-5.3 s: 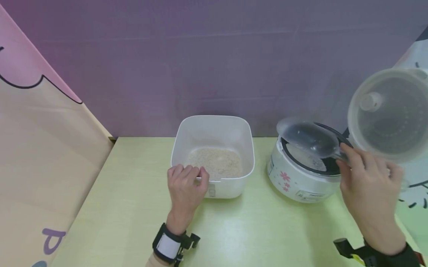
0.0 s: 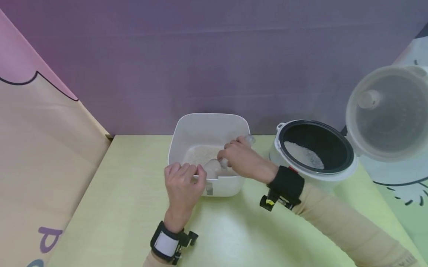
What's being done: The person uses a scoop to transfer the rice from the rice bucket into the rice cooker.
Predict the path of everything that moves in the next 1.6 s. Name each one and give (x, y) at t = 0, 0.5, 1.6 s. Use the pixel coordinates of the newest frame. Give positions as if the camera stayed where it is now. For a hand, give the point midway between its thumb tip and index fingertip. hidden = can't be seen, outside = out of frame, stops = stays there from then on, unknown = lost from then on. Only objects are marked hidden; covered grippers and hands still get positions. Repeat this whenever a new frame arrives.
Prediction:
right hand: (226, 162) (221, 162) (227, 154)

